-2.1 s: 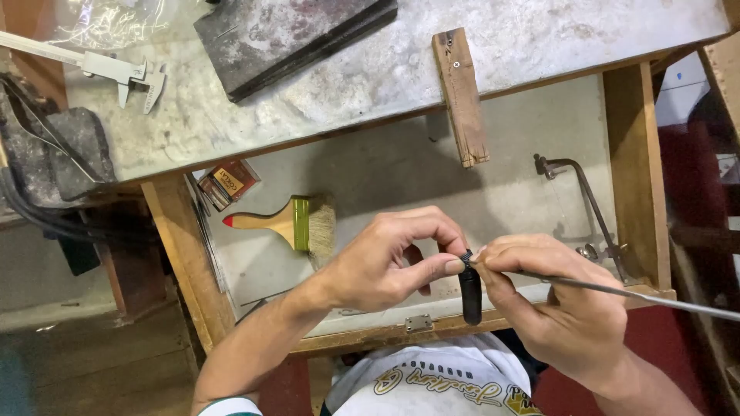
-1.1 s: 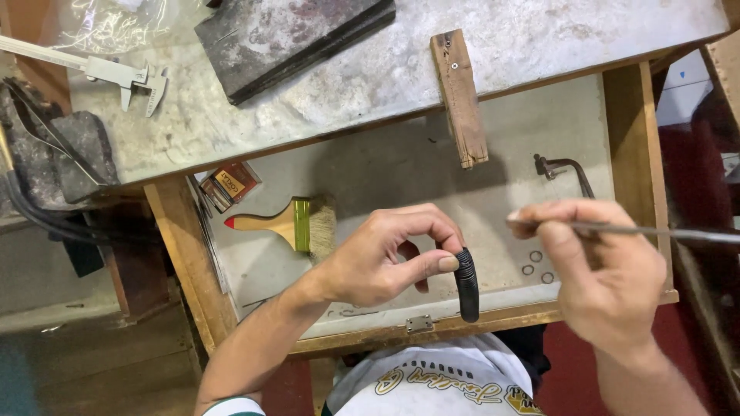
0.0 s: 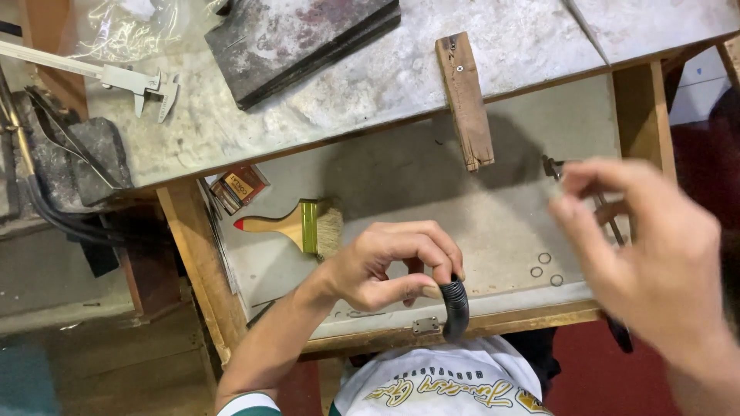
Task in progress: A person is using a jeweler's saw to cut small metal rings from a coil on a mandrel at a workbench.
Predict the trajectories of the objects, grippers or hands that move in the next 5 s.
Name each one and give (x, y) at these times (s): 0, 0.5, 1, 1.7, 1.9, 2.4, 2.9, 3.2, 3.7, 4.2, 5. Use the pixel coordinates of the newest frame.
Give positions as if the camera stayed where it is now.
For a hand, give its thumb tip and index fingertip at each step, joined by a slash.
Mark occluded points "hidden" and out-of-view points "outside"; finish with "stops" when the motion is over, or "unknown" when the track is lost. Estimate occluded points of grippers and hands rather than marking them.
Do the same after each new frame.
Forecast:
black wire coil: (457, 307) (469, 310) (468, 315) (469, 310) (469, 311) (472, 308) (475, 307) (475, 307) (473, 306) (473, 298) (474, 309)
left hand: (437, 283)/(444, 284) (446, 291)/(454, 290) (448, 301)/(451, 296) (451, 291)/(454, 285) (454, 278)/(459, 270) (458, 272)/(461, 265) (456, 287)/(466, 287) (455, 286)/(463, 286) (451, 285)/(461, 285) (454, 280)/(463, 278) (461, 268)/(465, 264)
right hand: (561, 199)/(571, 178) (462, 321)/(489, 290) (459, 325)/(487, 299) (462, 312)/(485, 285) (464, 293)/(484, 274) (466, 287)/(483, 272) (463, 310)/(495, 289) (462, 311)/(493, 290) (459, 310)/(491, 291) (463, 301)/(491, 283) (468, 282)/(490, 269)

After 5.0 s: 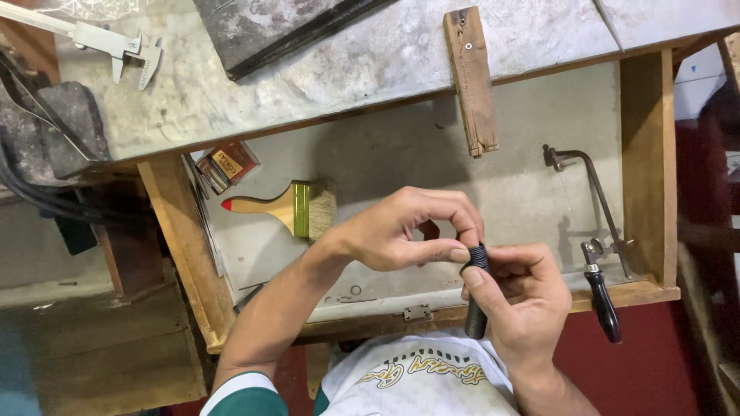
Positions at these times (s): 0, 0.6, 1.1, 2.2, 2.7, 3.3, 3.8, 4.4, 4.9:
black wire coil: (476, 298) (476, 287) (496, 224) (481, 175) (466, 143) (458, 142) (456, 144) (459, 135) (456, 130)
left hand: (467, 255)/(471, 252) (467, 240)/(466, 240) (386, 79)/(376, 81) (474, 183)/(472, 164) (472, 163)/(477, 142) (467, 165)/(479, 150) (467, 159)/(471, 145) (468, 152)/(474, 139) (474, 160)/(462, 121)
right hand: (470, 270)/(492, 258) (472, 258)/(488, 245) (497, 233)/(498, 212) (484, 195)/(497, 195) (487, 166)/(494, 169) (488, 155)/(493, 161) stops

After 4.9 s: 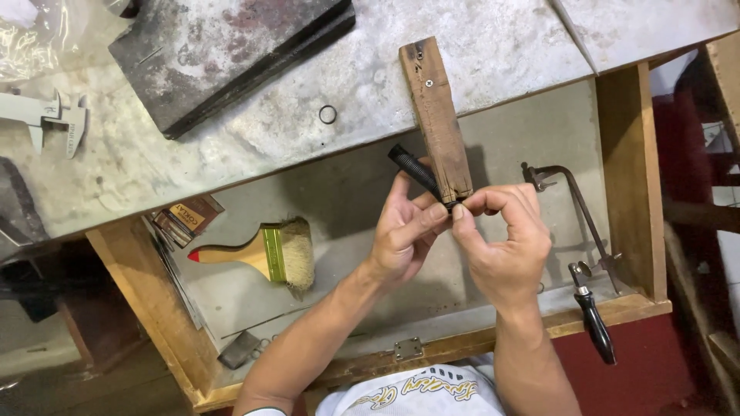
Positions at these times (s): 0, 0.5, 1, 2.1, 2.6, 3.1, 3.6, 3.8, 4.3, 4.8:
jeweler's saw: (587, 220) (587, 220) (587, 220) (496, 188) (476, 193) (515, 171) (467, 201) (470, 202) (476, 202) (456, 202)
left hand: (445, 207)/(430, 160) (443, 213)/(434, 165) (440, 210)/(435, 159) (441, 210)/(454, 171) (445, 209)/(445, 162) (443, 209)/(442, 165) (440, 212)/(442, 169) (441, 211)/(440, 161) stops
right hand: (459, 202)/(466, 207) (531, 265)/(542, 273) (584, 306)/(618, 301) (473, 255)/(475, 224) (478, 239)/(475, 215) (473, 257)/(464, 225) (452, 272)/(465, 239) (454, 273)/(468, 240) stops

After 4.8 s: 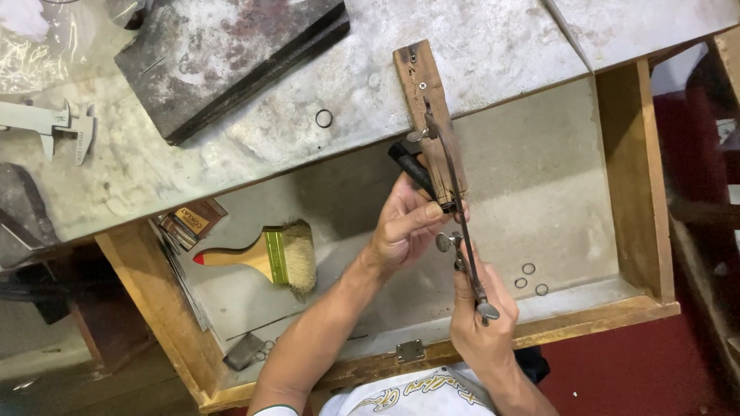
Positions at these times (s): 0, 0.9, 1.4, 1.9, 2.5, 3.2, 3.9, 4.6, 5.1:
jeweler's saw: (458, 202) (456, 203) (457, 206) (460, 218) (460, 219) (462, 227) (463, 211) (461, 215) (464, 235)
right hand: (459, 277)/(466, 244) (458, 280)/(471, 247) (456, 282)/(471, 244) (463, 293)/(472, 258) (461, 294)/(470, 257) (464, 299)/(473, 263) (459, 285)/(465, 252) (458, 284)/(468, 249) (464, 305)/(473, 267)

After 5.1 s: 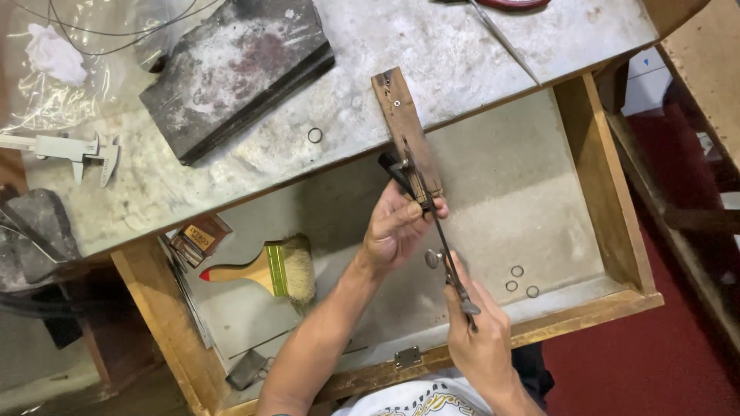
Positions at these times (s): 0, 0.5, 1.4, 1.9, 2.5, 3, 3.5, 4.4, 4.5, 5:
black wire coil: (401, 178) (416, 191) (423, 208) (415, 227) (424, 237) (448, 243) (457, 268) (449, 286) stops
jeweler's saw: (438, 225) (432, 241) (578, 210) (555, 224) (539, 233) stops
left hand: (420, 209)/(418, 173) (417, 213)/(432, 189) (433, 223)/(438, 209) (415, 247)/(442, 224) (429, 255)/(452, 238) (347, 184)/(333, 168) (367, 218)/(367, 211) (426, 294)/(424, 281) stops
right hand: (447, 294)/(453, 259) (447, 303)/(455, 271) (516, 302)/(517, 300) (549, 298)/(564, 284) (435, 276)/(449, 248) (434, 243)/(442, 229) (432, 268)/(442, 245) (441, 291)/(441, 265) stops

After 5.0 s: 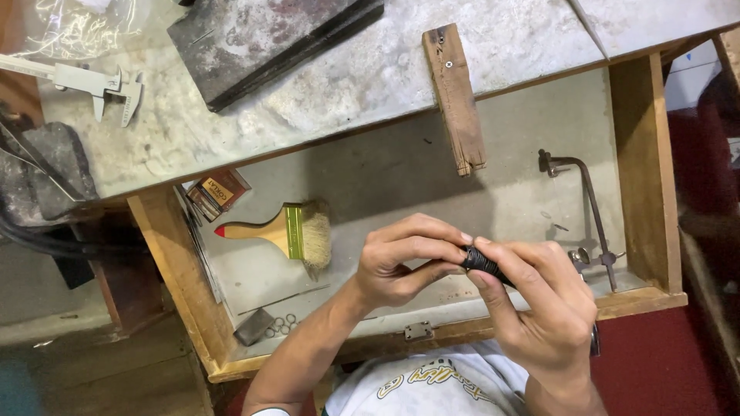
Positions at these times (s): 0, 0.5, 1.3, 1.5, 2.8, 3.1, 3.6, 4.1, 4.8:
black wire coil: (488, 266) (488, 269) (494, 268) (490, 261) (469, 270) (471, 251) (437, 157) (452, 159) (451, 163)
thin metal file: (587, 27) (587, 27) (587, 27) (587, 27) (643, 102) (548, 206) (441, 124) (454, 113) (456, 104)
left hand: (459, 268)/(464, 256) (457, 267)/(462, 256) (454, 263)/(457, 256) (448, 255)/(454, 248) (436, 276)/(437, 265) (434, 258)/(430, 246) (396, 163)/(396, 157) (403, 180)/(405, 173) (403, 179)/(400, 174)
right hand: (476, 268)/(484, 242) (473, 271)/(484, 247) (466, 275)/(481, 245) (469, 287)/(469, 229) (616, 186)/(596, 127) (547, 244)/(531, 231) (471, 170)/(473, 143) (481, 166)/(489, 142) (477, 171)/(490, 142)

